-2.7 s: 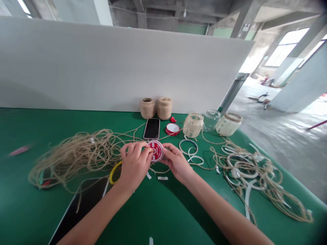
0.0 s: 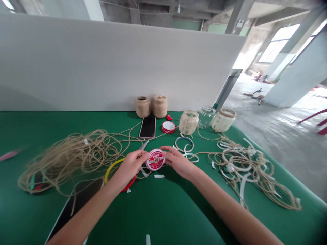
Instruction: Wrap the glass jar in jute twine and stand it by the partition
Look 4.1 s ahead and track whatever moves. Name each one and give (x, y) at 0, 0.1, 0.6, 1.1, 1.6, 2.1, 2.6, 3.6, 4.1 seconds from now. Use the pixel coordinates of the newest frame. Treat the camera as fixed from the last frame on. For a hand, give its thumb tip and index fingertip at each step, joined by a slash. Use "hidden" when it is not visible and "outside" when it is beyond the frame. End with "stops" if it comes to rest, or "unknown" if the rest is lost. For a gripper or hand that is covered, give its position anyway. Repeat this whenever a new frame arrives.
red and white labelled spool: (156, 160) (156, 160) (160, 160) (162, 162) (158, 170) (160, 170) (158, 163) (162, 167) (160, 168)
left hand: (150, 154)/(151, 158) (151, 153)/(151, 158) (151, 158)/(151, 159) (151, 159)/(151, 162) (152, 159)/(151, 160) (155, 161)/(152, 164) (151, 158)/(148, 160) (154, 161)/(152, 162) (154, 162)/(152, 164)
right hand: (162, 152)/(160, 148) (159, 158)/(158, 150) (162, 159)/(158, 150) (164, 161)/(158, 150) (163, 168)/(153, 156) (164, 171)/(156, 146) (167, 155)/(165, 151) (164, 169)/(160, 156) (165, 166)/(166, 144)

